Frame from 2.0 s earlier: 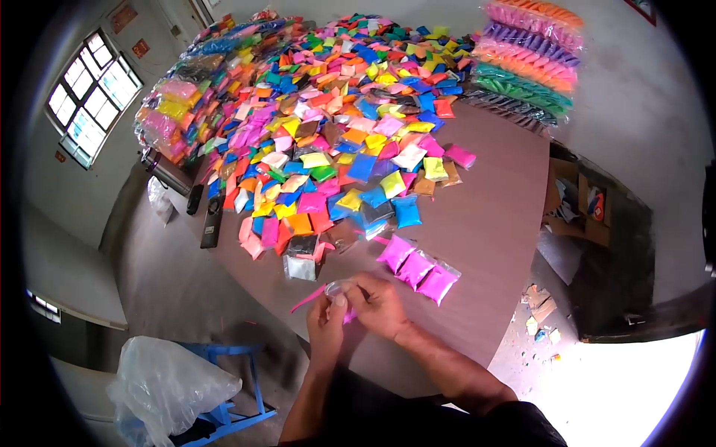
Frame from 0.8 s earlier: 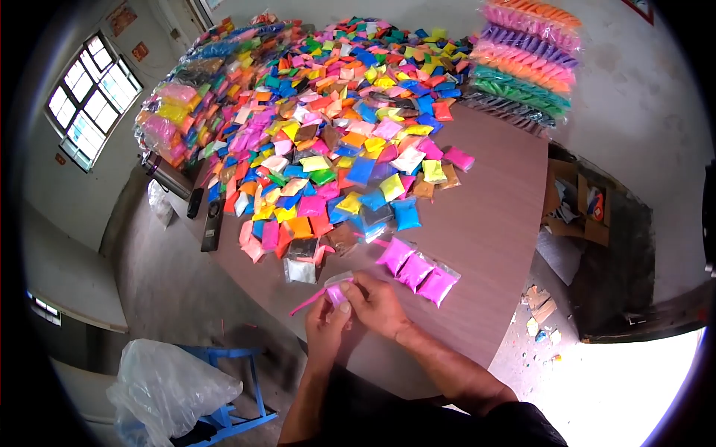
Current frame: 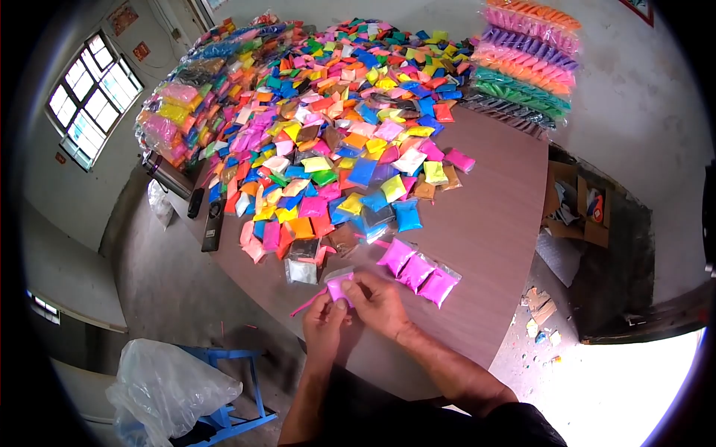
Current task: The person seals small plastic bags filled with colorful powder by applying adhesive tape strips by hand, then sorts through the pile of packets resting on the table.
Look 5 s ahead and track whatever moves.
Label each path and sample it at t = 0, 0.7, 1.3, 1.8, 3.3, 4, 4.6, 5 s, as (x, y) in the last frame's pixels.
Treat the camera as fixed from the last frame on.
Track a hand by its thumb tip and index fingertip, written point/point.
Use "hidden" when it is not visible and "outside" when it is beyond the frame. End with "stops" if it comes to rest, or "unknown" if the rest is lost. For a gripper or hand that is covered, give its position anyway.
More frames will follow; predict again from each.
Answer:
pink powder packet: (340, 289) (340, 301) (342, 306) (342, 308) (338, 290) (345, 296) (347, 308) (348, 315)
left hand: (343, 301)/(343, 293) (332, 301)/(338, 294) (332, 301)/(336, 300) (329, 300)/(335, 296) (343, 303)/(342, 292) (345, 306)/(348, 300) (339, 305)/(341, 304) (336, 306)/(340, 308)
right hand: (345, 285)/(345, 282) (342, 293)/(340, 289) (344, 295)/(344, 292) (344, 296)/(343, 292) (343, 289)/(343, 282) (348, 288)/(347, 291) (349, 296)/(347, 296) (352, 304)/(352, 308)

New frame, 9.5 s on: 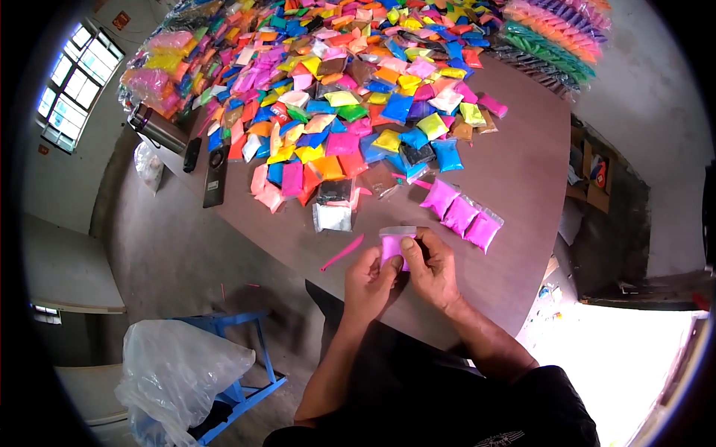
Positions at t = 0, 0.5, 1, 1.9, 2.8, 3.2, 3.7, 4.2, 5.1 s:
pink powder packet: (395, 248) (395, 245) (397, 247) (396, 259) (395, 263) (398, 256) (398, 253) (404, 267) (403, 277)
right hand: (407, 241)/(401, 240) (407, 238)/(402, 234) (407, 241)/(403, 236) (399, 248)/(398, 243) (401, 247)/(397, 244) (406, 242)/(403, 242) (410, 242)/(407, 237) (412, 255)/(408, 250) (410, 260)/(407, 255)

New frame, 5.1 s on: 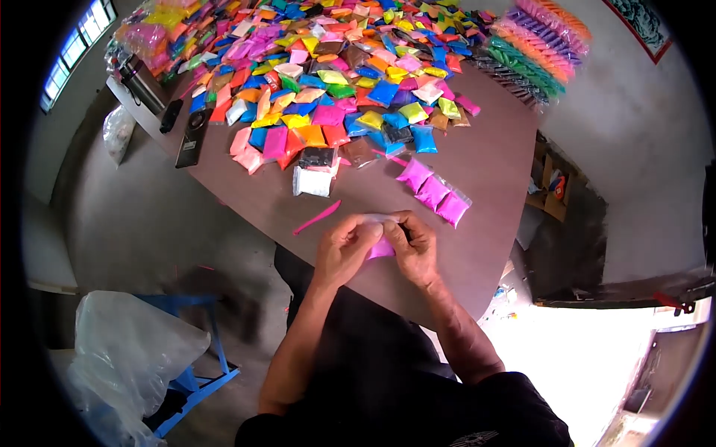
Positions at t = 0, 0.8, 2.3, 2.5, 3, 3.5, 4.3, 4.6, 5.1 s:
pink powder packet: (380, 240) (386, 253) (390, 248) (390, 251) stops
thin pink plastic tool: (317, 218) (323, 216) (328, 222) (372, 248) (368, 231) (383, 224) (359, 244) (373, 248) (376, 249)
left hand: (378, 227)/(380, 225) (319, 223)/(314, 215) (325, 226)/(322, 223) (362, 251)/(361, 248) (368, 233)/(365, 232) (380, 224)/(377, 223) (357, 245)/(352, 242) (366, 249)/(362, 245) (372, 252)/(369, 250)
right hand: (388, 225)/(385, 220) (391, 240)/(393, 229) (393, 272)/(395, 251) (393, 273)/(394, 254) (394, 273)/(395, 255) stops

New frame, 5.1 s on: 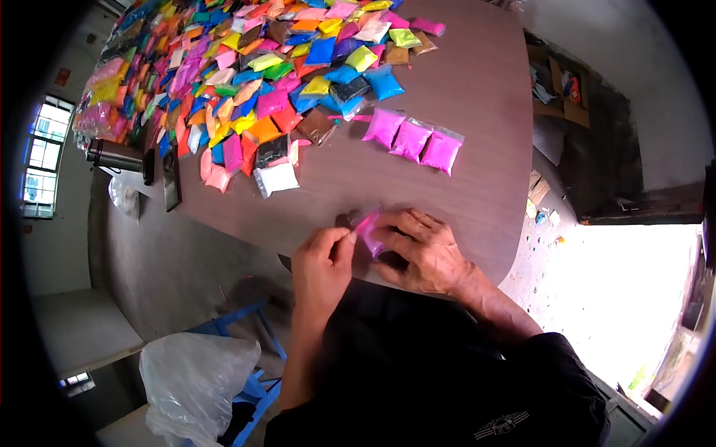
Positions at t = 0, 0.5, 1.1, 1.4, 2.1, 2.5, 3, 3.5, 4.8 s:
thin pink plastic tool: (359, 228) (361, 234) (340, 232) (365, 251) (335, 240) (333, 246) (319, 243) (358, 253) (316, 212)
left hand: (351, 235)/(347, 234) (352, 240)/(344, 238) (335, 238)/(329, 238) (356, 262)/(350, 262) (332, 250)/(328, 251) (332, 258)/(326, 260) (315, 256)/(310, 257) (352, 267)/(344, 268) (307, 222)/(302, 222)
right hand: (385, 257)/(379, 236) (388, 248)/(383, 232) (386, 244)/(380, 228) (381, 241)/(374, 222) (380, 240)/(374, 225) (381, 241)/(374, 226) (378, 246)/(373, 225) (370, 253)/(372, 224) (363, 285)/(359, 236)

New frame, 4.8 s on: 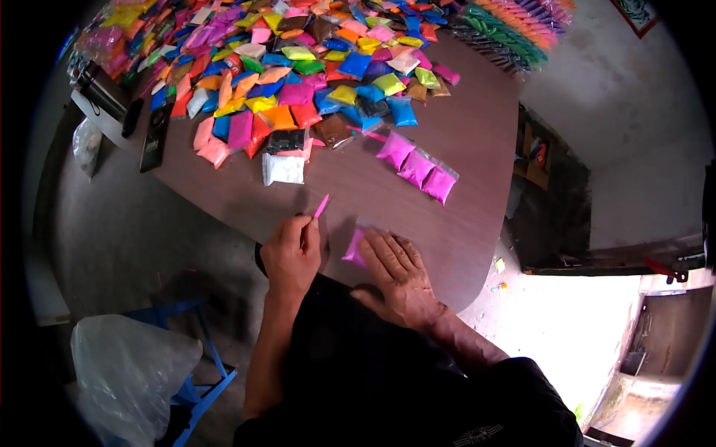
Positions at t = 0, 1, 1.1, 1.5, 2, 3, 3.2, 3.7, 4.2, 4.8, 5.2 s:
pink powder packet: (361, 246) (447, 187) (445, 186) stops
thin pink plastic tool: (318, 212) (315, 211) (315, 210) (316, 210) (326, 215) (315, 241) (315, 241) (315, 241) (315, 241) (315, 241) hidden
pink powder packet: hidden hidden hidden hidden hidden hidden hidden (205, 40) (221, 23) (300, 188) (352, 243)
left hand: (312, 219)/(308, 218) (310, 220)/(306, 219) (310, 220)/(306, 219) (312, 219)/(306, 218) (320, 222)/(315, 221) (233, 165)/(225, 162) (206, 124)/(199, 123) (209, 44)/(204, 36) (211, 29)/(209, 31) (294, 199)/(296, 191) (339, 224)/(336, 231)
right hand: (357, 290)/(365, 242) (449, 201)/(453, 181) (446, 197)/(451, 178) (440, 196)/(444, 177) (438, 195)/(448, 174) (303, 181)/(298, 162) (309, 168)/(306, 153) (311, 163)/(309, 152) (315, 164)/(313, 154) (313, 185)/(308, 171) (354, 231)/(347, 214)

